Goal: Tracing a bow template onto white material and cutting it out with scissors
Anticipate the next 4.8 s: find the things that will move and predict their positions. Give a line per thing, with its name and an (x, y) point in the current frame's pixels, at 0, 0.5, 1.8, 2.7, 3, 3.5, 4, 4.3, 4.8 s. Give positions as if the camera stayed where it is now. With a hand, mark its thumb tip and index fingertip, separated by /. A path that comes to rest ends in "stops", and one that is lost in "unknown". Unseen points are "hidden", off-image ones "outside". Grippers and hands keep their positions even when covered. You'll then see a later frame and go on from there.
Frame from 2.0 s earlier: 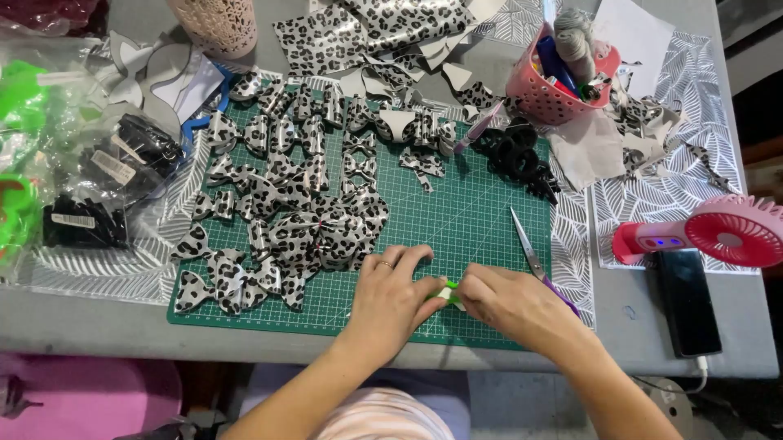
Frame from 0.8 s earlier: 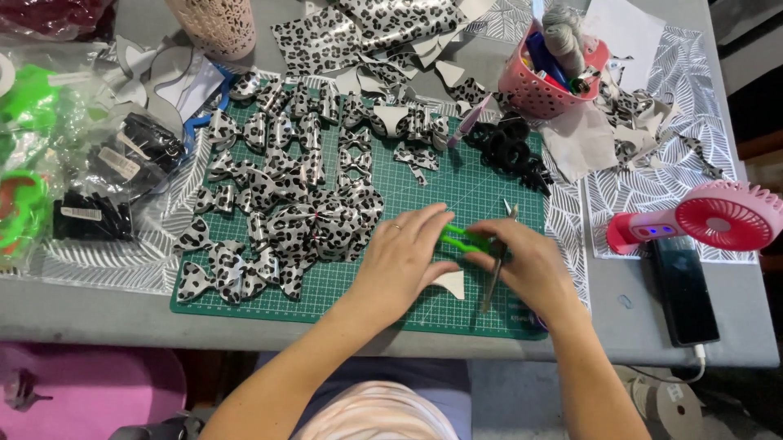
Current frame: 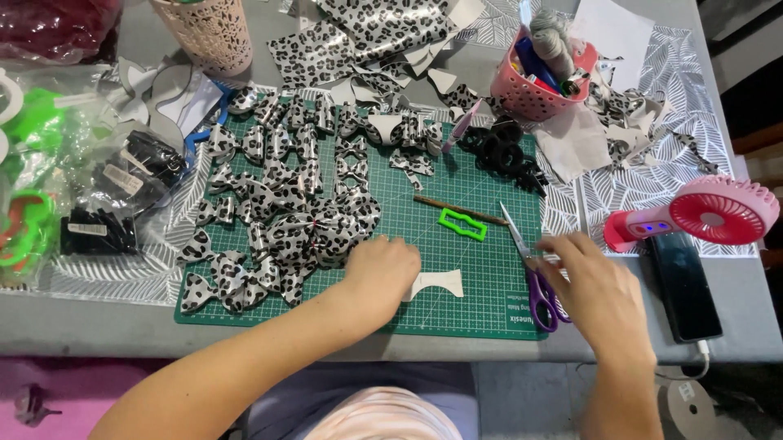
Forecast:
purple-handled scissors: (530, 268) (547, 276) (597, 298) (471, 333) (470, 331) (472, 329) (477, 333) (517, 324) (525, 287)
long white-backed leopard-print strip: (429, 281) (462, 291) (486, 294) (448, 278) (446, 284) (448, 286) (453, 286) (450, 289) (449, 281)
left hand: (392, 292)/(398, 276) (454, 287)/(441, 287) (477, 290)/(458, 286) (463, 285)/(453, 298) (467, 293)/(453, 307) (471, 294)/(456, 308) (474, 295)/(457, 311) (477, 304)/(471, 306) (465, 326)/(465, 325)
right hand: (532, 267)/(540, 251) (546, 308)/(552, 278) (522, 296)/(527, 298) (445, 386)/(438, 364) (443, 376)/(441, 359) (445, 371)/(446, 361) (448, 370)/(452, 367) (478, 351)/(477, 355) (475, 304)/(479, 303)

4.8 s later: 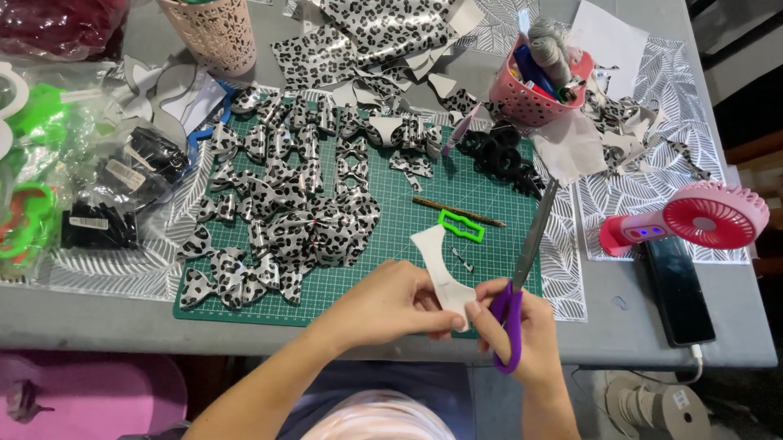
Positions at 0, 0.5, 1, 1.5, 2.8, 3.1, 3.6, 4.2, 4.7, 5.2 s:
purple-handled scissors: (516, 284) (502, 346) (477, 351) (477, 353) (483, 361) stops
long white-backed leopard-print strip: (443, 277) (454, 256) (463, 269) (465, 270) (470, 278) (470, 278) (471, 278) (475, 283) (474, 277) (473, 275)
left hand: (458, 326)/(459, 325) (450, 279)/(443, 288) (462, 293)/(449, 305) (463, 297)/(449, 307) (464, 305)/(450, 318) (466, 307)/(450, 318) (472, 294)/(463, 308) (478, 300)/(472, 312) (475, 290)/(461, 303) (475, 290)/(463, 305)
right hand: (469, 305)/(473, 304) (486, 396)/(474, 382) (460, 402)/(463, 388) (461, 400)/(464, 387) (457, 403)/(475, 400) (459, 402)/(476, 402) (459, 406)/(475, 400) (457, 401)/(477, 398) stops

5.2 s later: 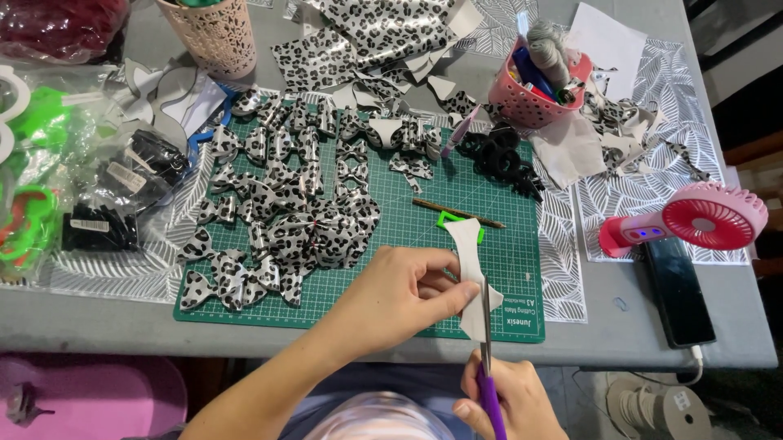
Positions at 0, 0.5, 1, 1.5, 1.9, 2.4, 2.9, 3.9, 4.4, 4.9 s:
purple-handled scissors: (486, 364) (488, 360) (490, 360) (491, 354) (494, 349) (513, 335) (508, 342) (484, 340) stops
long white-backed leopard-print strip: (472, 276) (480, 284) (480, 285) (485, 287) (489, 287) (468, 267) (463, 253) (472, 288) (472, 290) (471, 294)
left hand: (474, 292)/(462, 307) (481, 302)/(478, 311) (481, 303)/(482, 310) (488, 302)/(483, 317) (491, 302)/(486, 313) (471, 266)/(456, 274) (463, 255)/(463, 255) (472, 292)/(467, 295) stops
right hand: (457, 401)/(476, 402) (461, 402)/(473, 394) (460, 399)/(476, 398) (460, 392)/(472, 390) (464, 389)/(476, 386) (488, 370)/(496, 374) (489, 381)/(491, 380) (467, 382)/(481, 376) (464, 381)/(485, 378) (460, 371)/(483, 382)

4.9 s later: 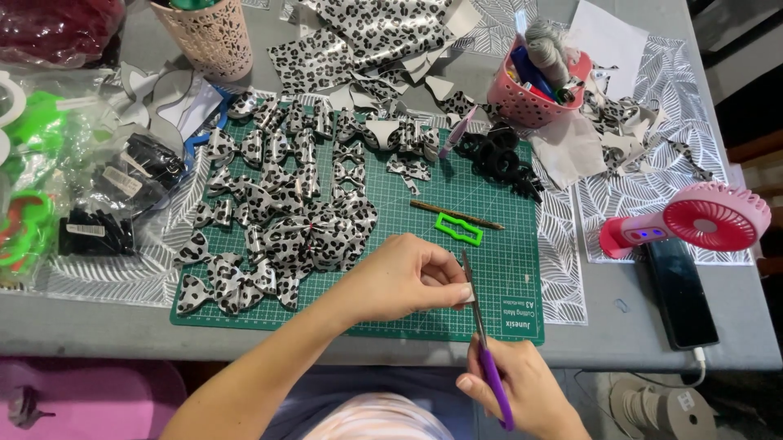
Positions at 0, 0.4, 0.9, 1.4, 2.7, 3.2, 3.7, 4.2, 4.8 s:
purple-handled scissors: (483, 342) (537, 302) (511, 282) (502, 317) (471, 341) (474, 342) (475, 344) stops
long white-backed leopard-print strip: (469, 297) (452, 296) (472, 275) (466, 261) (478, 273) (481, 275) (482, 279) (479, 288) (480, 293)
left hand: (471, 295)/(466, 298) (471, 318)/(465, 295) (464, 298)/(460, 266) (464, 279)/(457, 283) (471, 294)/(466, 299) (475, 297)/(468, 300) (475, 298)/(470, 301) (476, 287)/(468, 292) (478, 288)/(471, 295)
right hand: (458, 374)/(481, 385) (500, 324)/(492, 324) (474, 303)/(476, 304) (477, 359)/(472, 341) (444, 373)/(448, 368) (447, 375)/(457, 374) (446, 374)/(461, 379) (447, 380)/(458, 376) (446, 374)/(464, 382)

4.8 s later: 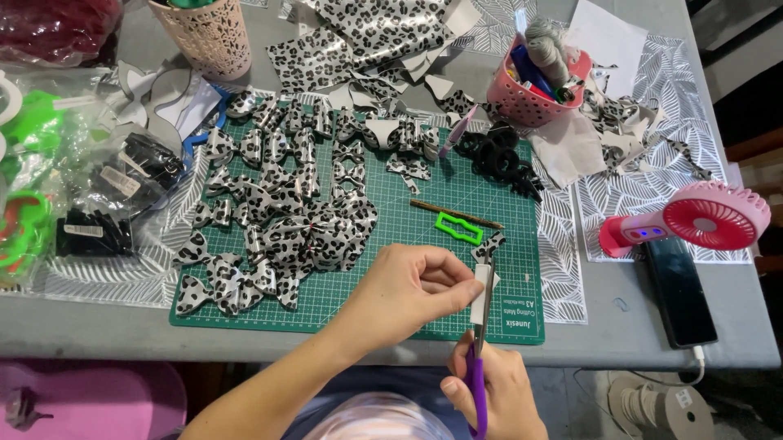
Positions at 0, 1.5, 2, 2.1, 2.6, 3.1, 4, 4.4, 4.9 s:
purple-handled scissors: (478, 347) (478, 339) (485, 332) (512, 323) (483, 203) (484, 192) (589, 317) (573, 299) (547, 279)
short flared white-backed leopard-print scrap: (489, 246) (489, 246) (489, 246) (489, 246) (489, 246) (489, 246) (489, 246) (514, 257) (609, 313)
left hand: (478, 289)/(471, 296) (475, 290)/(471, 297) (472, 282)/(468, 289) (471, 276)/(464, 283) (400, 281)/(405, 262) (387, 312)/(393, 299) (487, 241)/(494, 246) (485, 254)/(484, 244) (495, 289)/(536, 315)
right hand: (446, 375)/(465, 382) (446, 368)/(462, 379) (453, 358)/(465, 369) (469, 336)/(479, 340) (451, 225)/(464, 213) (468, 207)/(483, 194) (535, 318)/(548, 320) (520, 308)/(534, 305) (524, 294)/(509, 292)

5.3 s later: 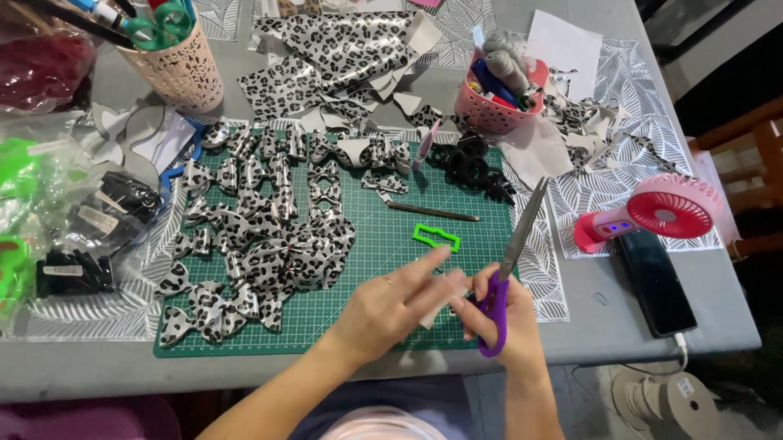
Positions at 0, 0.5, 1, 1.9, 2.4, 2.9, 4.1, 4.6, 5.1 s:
purple-handled scissors: (503, 274) (501, 257) (450, 354) (447, 346) (450, 353) (453, 356) (454, 349) stops
short flared white-backed leopard-print scrap: (437, 306) (441, 290) (429, 262) (437, 280) (439, 283) (441, 286) (441, 293) (440, 296) (445, 306)
left hand: (441, 292)/(458, 276) (428, 309)/(431, 302) (429, 282)/(426, 285) (433, 298)/(428, 305) (436, 302)/(428, 309) (434, 303)/(428, 310) (440, 290)/(429, 303) (440, 285)/(436, 293) (446, 296)/(443, 301)
right hand: (454, 300)/(482, 298) (456, 288)/(478, 285) (428, 395)/(433, 385) (425, 390)/(434, 380) (425, 390)/(439, 388) (426, 389)/(442, 389) (424, 380)/(445, 384) stops

